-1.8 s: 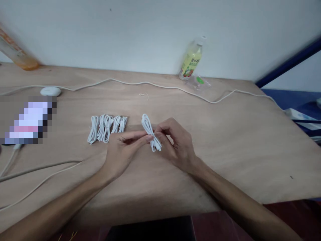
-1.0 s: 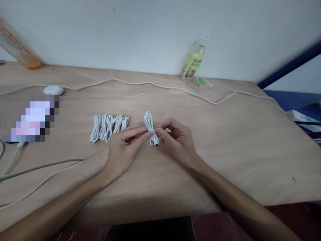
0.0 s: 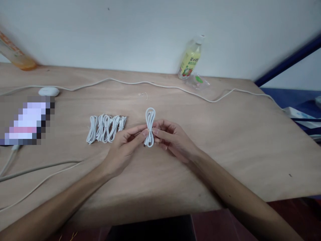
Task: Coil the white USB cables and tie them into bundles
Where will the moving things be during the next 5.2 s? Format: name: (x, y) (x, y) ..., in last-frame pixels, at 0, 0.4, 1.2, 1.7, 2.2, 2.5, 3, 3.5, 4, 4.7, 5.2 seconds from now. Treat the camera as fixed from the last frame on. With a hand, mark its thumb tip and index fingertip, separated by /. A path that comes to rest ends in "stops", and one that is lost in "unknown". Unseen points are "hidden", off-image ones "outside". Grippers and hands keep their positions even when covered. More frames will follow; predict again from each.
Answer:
left hand: (151, 130)/(158, 128) (153, 130)/(157, 130) (154, 135)/(150, 129) (152, 134)/(145, 126) (147, 129)/(143, 110) (148, 129)/(144, 112) (147, 128)/(145, 113) (148, 128)/(147, 116) stops
right hand: (151, 129)/(152, 131) (159, 120)/(158, 124) (155, 124)/(156, 127) (153, 128)/(156, 134) (151, 130)/(153, 132) (150, 133)/(153, 134) (150, 132)/(156, 136) (148, 133)/(156, 136) (148, 134)/(156, 136) (149, 132)/(156, 135) (148, 133)/(155, 138)

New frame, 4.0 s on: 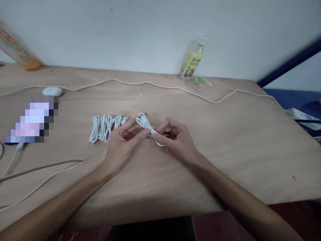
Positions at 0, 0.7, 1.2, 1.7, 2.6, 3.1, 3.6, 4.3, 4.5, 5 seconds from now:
coiled white USB cable: (150, 130) (151, 130) (151, 130) (151, 132) (188, 124) (187, 127) (187, 124) (188, 128) stops
coiled white USB cable: (124, 121) (124, 121) (124, 121) (124, 121) (124, 121) (124, 121) (121, 128) (128, 127) (140, 129) (161, 131)
left hand: (151, 129)/(150, 115) (152, 131)/(150, 114) (154, 132)/(150, 116) (153, 131)/(153, 125) (151, 139)/(156, 126) (151, 142)/(158, 129) (129, 127)/(130, 127) (128, 129)/(126, 131) (139, 130)/(138, 133) (167, 133)/(165, 127)
right hand: (150, 134)/(158, 136) (152, 132)/(158, 135) (150, 133)/(157, 139) (146, 140)/(153, 141) (183, 122)/(184, 119) (184, 122)/(186, 121) (184, 120)/(187, 119) (187, 117)/(189, 116) (188, 118)/(189, 116) (192, 117)/(188, 120)

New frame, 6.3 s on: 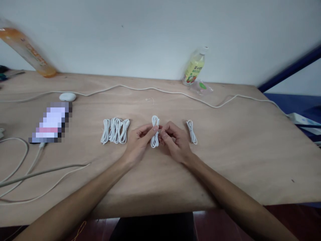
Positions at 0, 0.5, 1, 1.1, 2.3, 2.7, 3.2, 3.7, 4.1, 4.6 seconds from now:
left hand: (163, 127)/(164, 129) (161, 124)/(160, 129) (160, 124)/(161, 129) (159, 124)/(161, 128) (161, 124)/(161, 130) (160, 125)/(157, 125) (158, 123)/(154, 123) (155, 121)/(153, 122) (155, 121)/(155, 124) (156, 121)/(157, 125)
right hand: (159, 132)/(163, 138) (159, 132)/(161, 134) (158, 134)/(158, 131) (158, 134)/(158, 131) (157, 136)/(162, 138) (154, 134)/(162, 136) (154, 133)/(158, 136) stops

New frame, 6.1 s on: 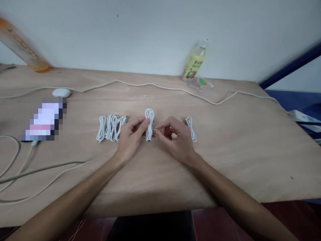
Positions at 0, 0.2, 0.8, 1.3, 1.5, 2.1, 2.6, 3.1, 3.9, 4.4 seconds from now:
coiled white USB cable: (149, 125) (150, 124) (147, 131) (153, 139) (154, 143) (136, 125) (140, 135) (139, 131) (136, 125) (139, 130)
left hand: (156, 118)/(154, 125) (154, 118)/(156, 126) (151, 113)/(164, 122) (146, 117)/(171, 137) (147, 119)/(163, 148) (160, 126)/(157, 122) (155, 127)/(159, 127) (155, 124)/(155, 128) (152, 122)/(150, 126) (151, 124)/(152, 126)
right hand: (155, 129)/(155, 133) (155, 129)/(155, 133) (151, 133)/(151, 134) (151, 131)/(152, 133) (153, 130)/(155, 132) (160, 123)/(161, 126) (158, 126)/(159, 128) (156, 126)/(157, 129) (157, 128)/(156, 135) (153, 126)/(152, 130)

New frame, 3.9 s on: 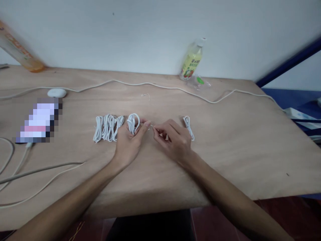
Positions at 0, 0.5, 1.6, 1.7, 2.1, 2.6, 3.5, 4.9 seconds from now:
coiled white USB cable: (133, 125) (136, 130) (140, 126) (140, 126) (141, 126) stops
right hand: (154, 128)/(153, 135) (149, 126)/(149, 129) (154, 126)/(152, 130) (155, 126)/(153, 130) (156, 126)/(152, 130) (156, 126)/(153, 132) (157, 125)/(154, 128) (155, 125)/(155, 127)

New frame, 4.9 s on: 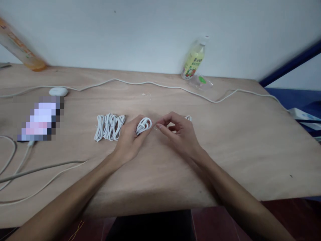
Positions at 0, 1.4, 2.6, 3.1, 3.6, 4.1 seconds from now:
left hand: (153, 125)/(151, 128) (153, 124)/(151, 127) (155, 123)/(150, 131) (155, 126)/(149, 132) (154, 128)/(150, 132) (153, 129)/(147, 134)
right hand: (156, 125)/(157, 126) (157, 125)/(158, 127) (154, 126)/(157, 128) (153, 127)/(157, 130) stops

